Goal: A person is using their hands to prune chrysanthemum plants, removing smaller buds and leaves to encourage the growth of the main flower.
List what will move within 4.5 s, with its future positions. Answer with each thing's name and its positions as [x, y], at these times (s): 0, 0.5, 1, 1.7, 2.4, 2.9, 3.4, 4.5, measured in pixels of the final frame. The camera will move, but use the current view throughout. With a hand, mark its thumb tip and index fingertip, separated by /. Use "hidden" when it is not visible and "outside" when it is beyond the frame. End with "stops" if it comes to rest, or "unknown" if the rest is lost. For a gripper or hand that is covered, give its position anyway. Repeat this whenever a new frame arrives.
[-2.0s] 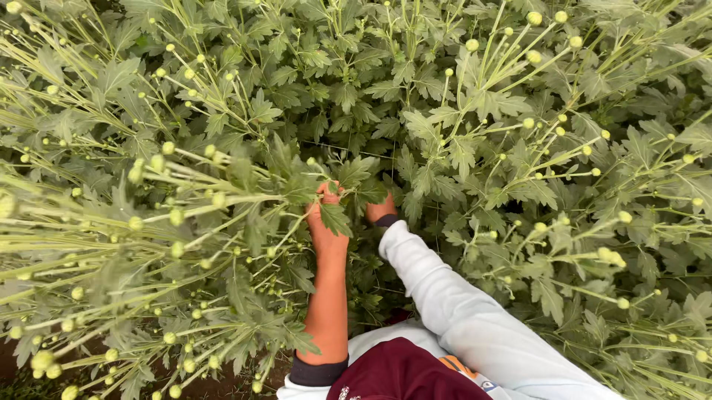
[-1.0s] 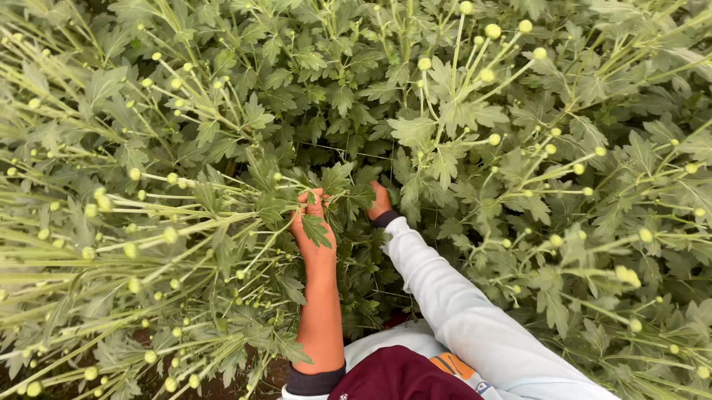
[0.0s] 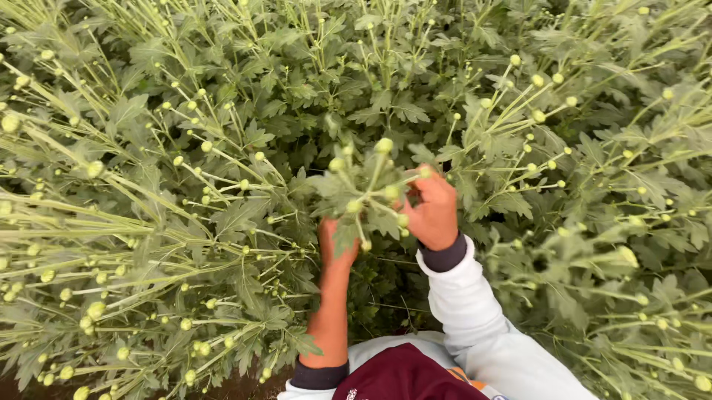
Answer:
budded chrysanthemum stem: [358, 194] [370, 190] [354, 200] [372, 195] [397, 212] [414, 246] [535, 239] [535, 239]
left hand: [361, 242]/[360, 225] [365, 222]/[367, 215] [368, 221]/[372, 214] [372, 228]/[370, 232] [385, 223]/[384, 203] [388, 230]/[400, 215] [404, 243]/[408, 212] [414, 243]/[406, 218]
right hand: [393, 197]/[401, 186] [394, 200]/[406, 202] [381, 185]/[388, 189] [426, 227]/[431, 221] [372, 337]/[372, 317] [393, 242]/[396, 238] [366, 258]/[369, 248] [388, 221]/[390, 222]

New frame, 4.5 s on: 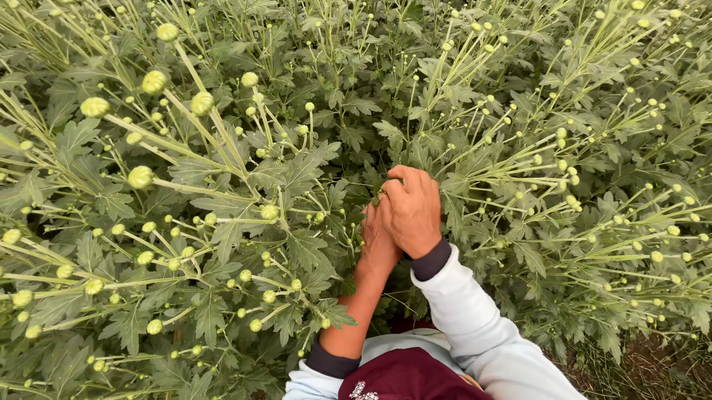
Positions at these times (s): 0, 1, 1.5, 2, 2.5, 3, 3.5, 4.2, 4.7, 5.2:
left hand: [405, 222]/[391, 202] [411, 224]/[407, 207] [388, 229]/[363, 209] [383, 242]/[361, 223] [374, 233]/[352, 214] [398, 239]/[373, 217] [474, 280]/[470, 265] [394, 374]/[401, 355] [344, 326]/[308, 298] [377, 323]/[350, 292]
right hand: [386, 199]/[390, 199] [373, 244]/[373, 234] [351, 168]/[348, 140] [328, 170]/[330, 172] [389, 197]/[380, 176] [559, 280]/[525, 299] [477, 210]/[497, 215] [389, 345]/[390, 340] [454, 320]/[457, 288] [387, 275]/[399, 276]

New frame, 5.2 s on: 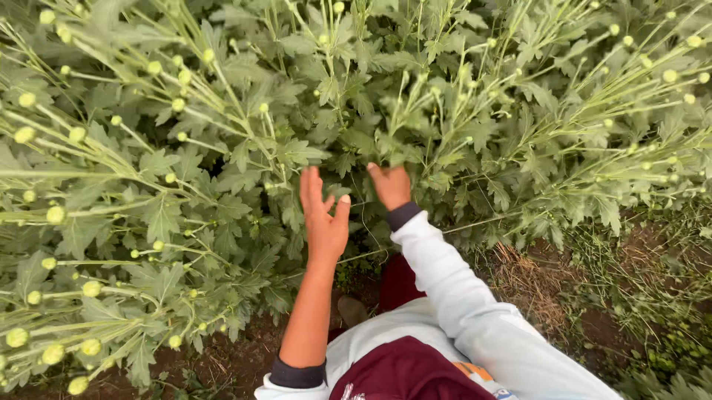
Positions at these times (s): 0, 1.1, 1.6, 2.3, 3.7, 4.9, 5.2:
short chrysanthemum stem with tiny buds: hidden [316, 158] [315, 155] [309, 169] [315, 173] [390, 153] [366, 140]
left hand: [346, 203]/[315, 175] [342, 199]/[352, 188] [339, 200]/[344, 189] [338, 209]/[343, 205] [341, 211]/[339, 202] [338, 213]/[343, 203] [344, 225]/[350, 223]
right hand: [368, 176]/[382, 178] [369, 199]/[360, 188] [369, 201]/[376, 204] [365, 168]/[366, 170] [356, 152]/[354, 147] [400, 194]/[397, 205] [385, 249]/[383, 250]

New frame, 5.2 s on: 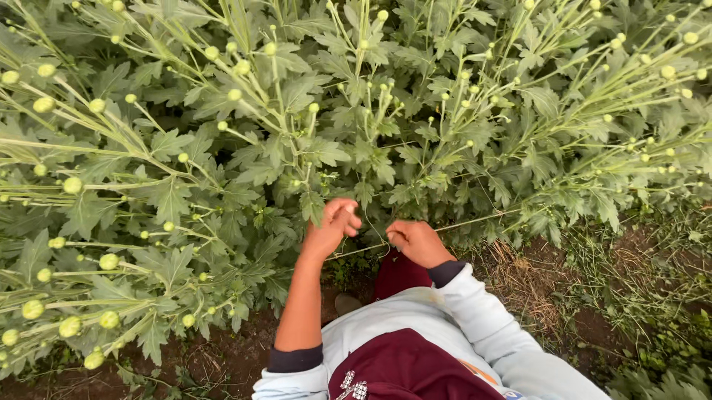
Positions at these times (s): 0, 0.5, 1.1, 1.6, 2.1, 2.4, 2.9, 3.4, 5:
tall budded chrysanthemum stem: [276, 120] [276, 120] [295, 141] [291, 131] [263, 130] [268, 128] [235, 150] [270, 123] [282, 145]
left hand: [350, 214]/[356, 212] [296, 216]/[291, 200] [314, 206]/[317, 198] [313, 198]/[311, 193] [308, 200]/[307, 197] [313, 204]/[311, 199] [304, 211]/[305, 209] [310, 223]/[292, 202] [333, 200]/[332, 198]
right hand: [390, 238]/[388, 240] [337, 198]/[334, 186] [341, 194]/[337, 201] [329, 211]/[344, 220] [332, 222]/[348, 206] [342, 220]/[343, 214] [356, 249]/[360, 238] [346, 243]/[357, 247] [343, 225]/[346, 216]

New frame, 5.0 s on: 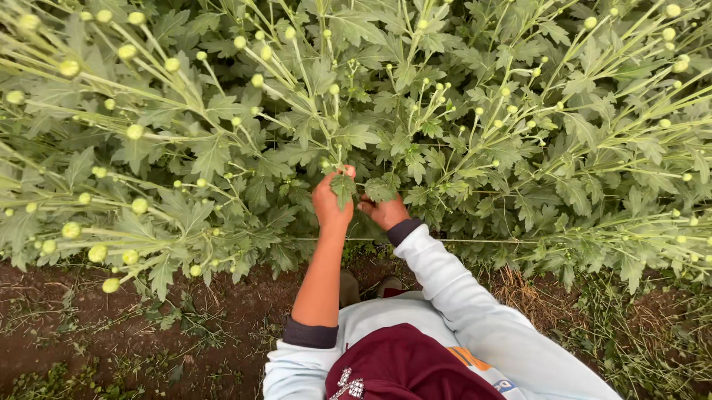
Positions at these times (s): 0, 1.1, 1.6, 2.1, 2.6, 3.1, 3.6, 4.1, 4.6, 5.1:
tall budded chrysanthemum stem: [314, 120] [257, 139] [249, 135] [221, 174] [254, 152] [265, 153] [299, 157] [275, 161] [292, 84] [292, 84]
slender budded chrysanthemum stem: [482, 141] [482, 141] [482, 141] [482, 141] [482, 141] [482, 141] [482, 141] [482, 141] [478, 132] [416, 186]
left hand: [350, 184]/[350, 181] [326, 188]/[326, 184] [320, 191]/[319, 187] [294, 197]/[299, 195] [327, 198]/[328, 197] [324, 199]/[325, 195] [314, 213]/[333, 209] [314, 207]/[312, 199] [412, 260]/[408, 247] [417, 224]/[401, 229]
right hand: [357, 209]/[362, 201] [382, 193]/[366, 188] [364, 211]/[359, 209] [355, 222]/[355, 213] [376, 205]/[371, 206] [368, 198]/[356, 198] [362, 200]/[348, 201] [363, 235]/[363, 222] [431, 197]/[441, 185] [407, 223]/[404, 226]

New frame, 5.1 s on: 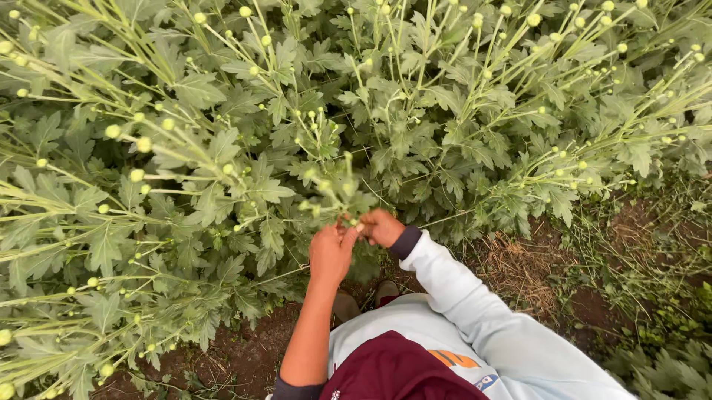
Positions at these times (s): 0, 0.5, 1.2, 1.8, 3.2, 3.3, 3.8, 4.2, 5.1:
slender budded chrysanthemum stem: [337, 200] [326, 182] [278, 180] [275, 181] [270, 186] [269, 185] [302, 198] [310, 214] hidden
left hand: [354, 233]/[343, 242] [357, 214]/[340, 214] [316, 215]/[312, 206] [313, 215]/[311, 210] [314, 216]/[308, 209] [313, 217]/[306, 209] [327, 231]/[328, 238] [323, 278]/[331, 285] [185, 327]/[190, 321]
right hand: [360, 232]/[359, 235] [353, 237]/[362, 235] [354, 235]/[353, 226] [356, 231]/[354, 230] [348, 235]/[355, 228] [351, 243]/[357, 237] [399, 258]/[404, 262] [447, 270]/[446, 265] [238, 289]/[245, 278]

